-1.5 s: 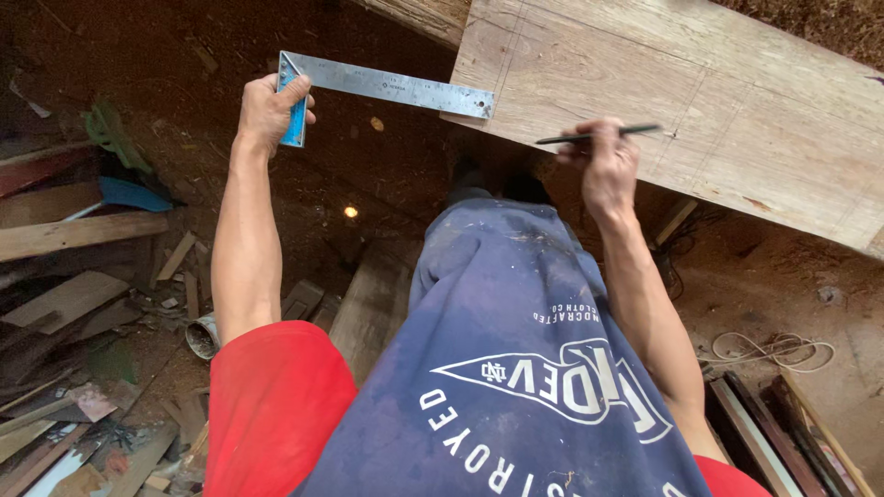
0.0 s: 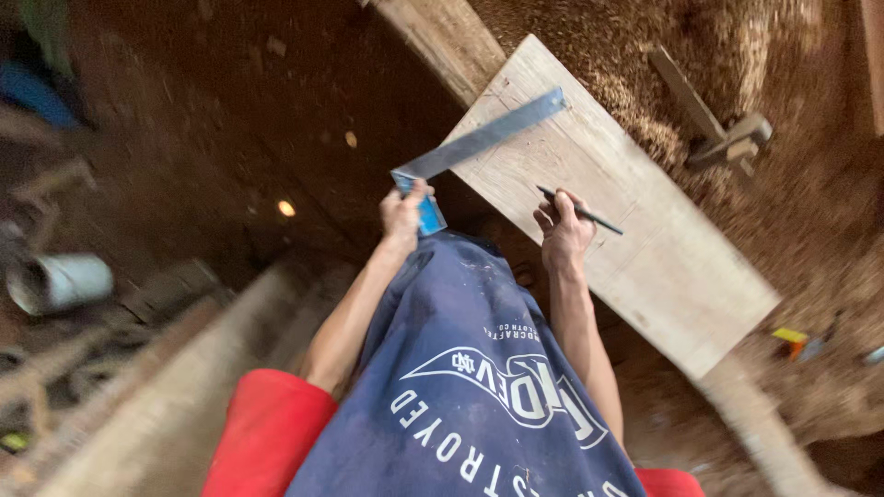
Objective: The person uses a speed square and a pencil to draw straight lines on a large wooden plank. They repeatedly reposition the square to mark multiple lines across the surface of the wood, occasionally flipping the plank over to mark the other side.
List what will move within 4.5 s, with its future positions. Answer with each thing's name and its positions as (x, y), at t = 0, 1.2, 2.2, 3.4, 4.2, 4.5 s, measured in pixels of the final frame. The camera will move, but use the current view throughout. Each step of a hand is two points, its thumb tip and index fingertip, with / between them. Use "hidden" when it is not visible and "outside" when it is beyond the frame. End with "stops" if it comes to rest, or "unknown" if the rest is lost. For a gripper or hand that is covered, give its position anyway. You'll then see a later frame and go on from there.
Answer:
steel try square with blue handle: (463, 149) (469, 124) (475, 122) (480, 114) (463, 137) (473, 134)
dark pencil: (580, 211) (520, 153) outside (394, 161) (502, 112) (487, 121)
left hand: (420, 178)/(422, 184) (448, 160)/(445, 176) (456, 166)/(450, 180) (456, 161)/(451, 175) (520, 168)/(463, 151) (529, 166)/(481, 143)
right hand: (562, 195)/(560, 191) (508, 150)/(504, 144) outside/(548, 5) (389, 172)/(399, 165) (500, 140)/(507, 137) (494, 141)/(502, 141)

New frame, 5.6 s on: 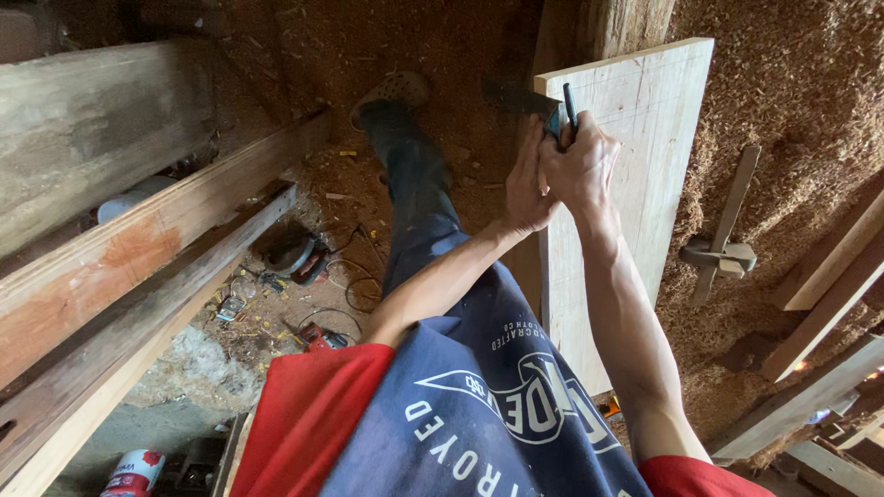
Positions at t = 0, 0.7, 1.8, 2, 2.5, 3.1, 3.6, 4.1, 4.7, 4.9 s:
steel try square with blue handle: (539, 105) (539, 109) (531, 126) (560, 199) (552, 344) (450, 383) (446, 371) (459, 382) (570, 301) (580, 284)
dark pencil: (569, 108) (568, 108) (557, 27) (630, 188) (567, 363) (449, 398) (444, 384) (456, 399) (559, 315) (543, 338)
wide pale wooden plank: (628, 214) (628, 214) (628, 214) (628, 214) (628, 214) (577, 221) (581, 293) (559, 231) (593, 230) (593, 230)
left hand: (572, 177)/(535, 125) (567, 184)/(532, 128) (558, 185)/(526, 143) (568, 261)/(551, 225) (527, 329)/(541, 308) (529, 235)/(556, 254) (620, 303)/(617, 304) (596, 241)/(596, 221) (587, 289)/(582, 282) (599, 269)/(593, 266)
right hand: (556, 134)/(567, 139) (554, 135)/(565, 142) (563, 59)/(567, 65) (611, 193)/(593, 206) (550, 354)/(544, 351) (456, 376)/(450, 381) (453, 364)/(447, 369) (465, 383)/(461, 378) (567, 312)/(563, 299) (543, 337)/(545, 318)

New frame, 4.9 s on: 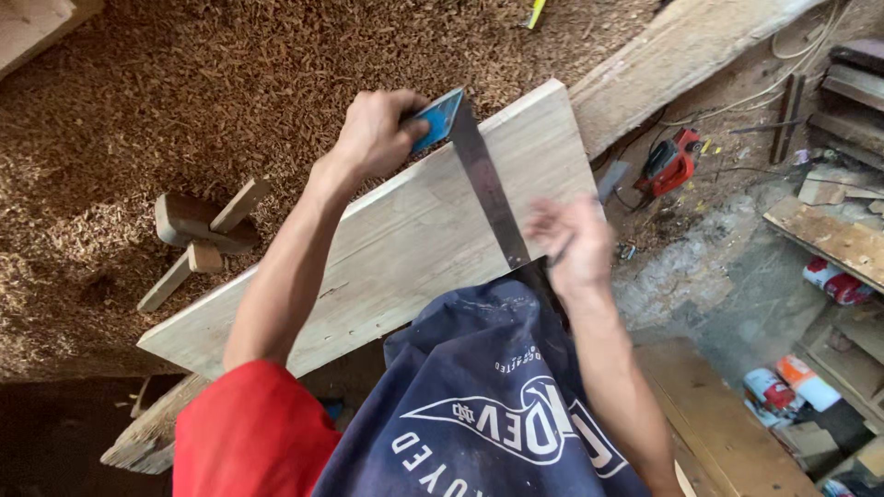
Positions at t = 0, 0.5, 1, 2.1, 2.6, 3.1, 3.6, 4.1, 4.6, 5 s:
steel try square with blue handle: (474, 155) (489, 141) (481, 134) (492, 148) (478, 135) (494, 132) (508, 214) (421, 299) (211, 372) (181, 324)
dark pencil: (569, 242) (601, 198) (550, 172) (589, 248) (514, 89) (590, 240) (615, 213) (526, 321) (171, 375) (77, 294)
wide pale wooden plank: (387, 255) (387, 255) (387, 255) (387, 255) (387, 255) (387, 255) (387, 255) (315, 248) (346, 210) (335, 214)
left hand: (432, 133)/(436, 118) (461, 136)/(451, 116) (455, 131)/(443, 110) (454, 133)/(440, 112) (452, 132)/(438, 112) (454, 108)/(440, 81) (512, 213)/(497, 215) (352, 303)/(350, 304) (335, 304)/(337, 281) (337, 304)/(338, 316)
right hand: (589, 194)/(548, 203) (605, 188)/(583, 183) (534, 167)/(536, 153) (573, 233)/(577, 225) (508, 93)/(500, 90) (572, 225)/(576, 222) (585, 236)/(570, 210) (483, 324)/(502, 317) (238, 374)/(213, 369) (143, 298)/(121, 300)

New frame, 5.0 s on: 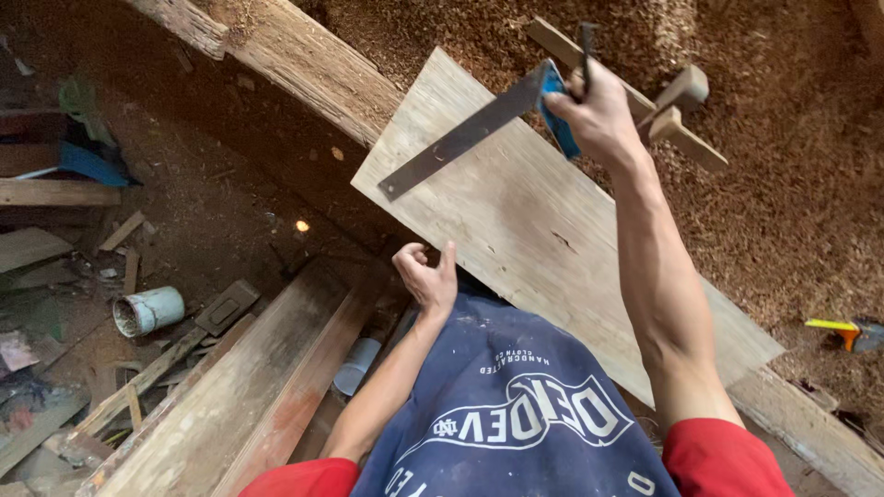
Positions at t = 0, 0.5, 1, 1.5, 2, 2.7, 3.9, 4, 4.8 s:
steel try square with blue handle: (490, 117) (506, 31) (507, 23) outside outside outside (465, 122) (450, 127) (378, 139)
dark pencil: (586, 58) (532, 66) (536, 88) (541, 80) (546, 70) (549, 54) (458, 161) (458, 166) (522, 14)
wide pale wooden plank: (552, 235) (573, 224) stops
left hand: (461, 247)/(428, 244) (526, 175)/(506, 146) (520, 180)/(491, 149) (525, 178)/(492, 143) (527, 177)/(494, 140) (534, 170)/(499, 130) (563, 218)/(557, 193) (566, 207)/(559, 171) (533, 185)/(501, 141)
right hand: (551, 102)/(576, 97) (523, 101)/(548, 91) (524, 109)/(548, 98) (521, 104)/(555, 92) (520, 99)/(557, 85) (524, 87)/(562, 71) (446, 175)/(449, 169) (446, 180)/(449, 174) (501, 37)/(505, 39)

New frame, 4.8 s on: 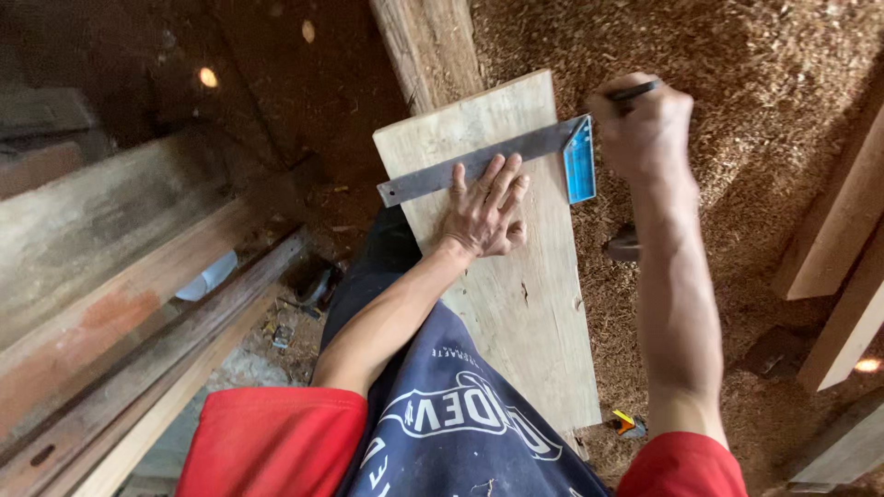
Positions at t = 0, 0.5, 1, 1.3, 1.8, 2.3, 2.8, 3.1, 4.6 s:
steel try square with blue handle: (518, 150) (546, 147) (792, 259) (874, 355) outside stops
dark pencil: (628, 92) (626, 77) (734, 245) (741, 334) (677, 262) (693, 333) (543, 306) (543, 294) (709, 266)
wide pale wooden plank: (511, 276) (511, 276) (511, 276) (557, 209) (588, 214) (659, 252) (600, 214) (606, 215) (677, 297)
left hand: (520, 221)/(524, 171) (520, 210)/(524, 164) (516, 187)/(522, 176) (607, 173)/(624, 143) (615, 201)/(624, 145) (654, 235)/(701, 169) (539, 194)/(542, 194) (523, 182)/(527, 183) (638, 179)/(626, 168)
right hand: (598, 95)/(599, 98) (604, 98)/(618, 104) (674, 227)/(672, 242) (726, 301)/(707, 310) (633, 268)/(649, 275) (645, 335)/(679, 353) (559, 314)/(558, 318) (548, 306)/(552, 306) (692, 256)/(700, 268)

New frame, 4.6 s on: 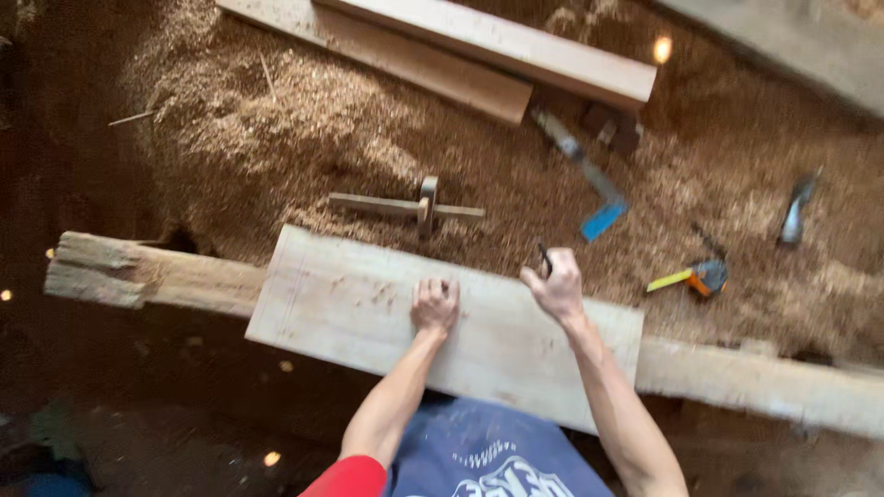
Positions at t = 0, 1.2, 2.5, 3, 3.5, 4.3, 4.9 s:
dark pencil: (544, 260) (613, 288) (642, 451) (688, 443) (679, 415) (715, 420) (706, 431)
reddish squared wooden beam: (490, 41) (486, 214) (530, 355) (530, 355) (510, 351) (496, 361) (509, 351)
left hand: (454, 283)/(443, 288) (467, 277)/(460, 281) outside outside (313, 340)/(306, 309) (310, 327)/(309, 293) (329, 333)/(310, 306)
right hand: (526, 271)/(544, 266) (587, 317)/(601, 284) (620, 432)/(636, 434) (672, 443)/(692, 443) (661, 422)/(673, 428) (674, 414)/(693, 415) (660, 428)/(682, 435)

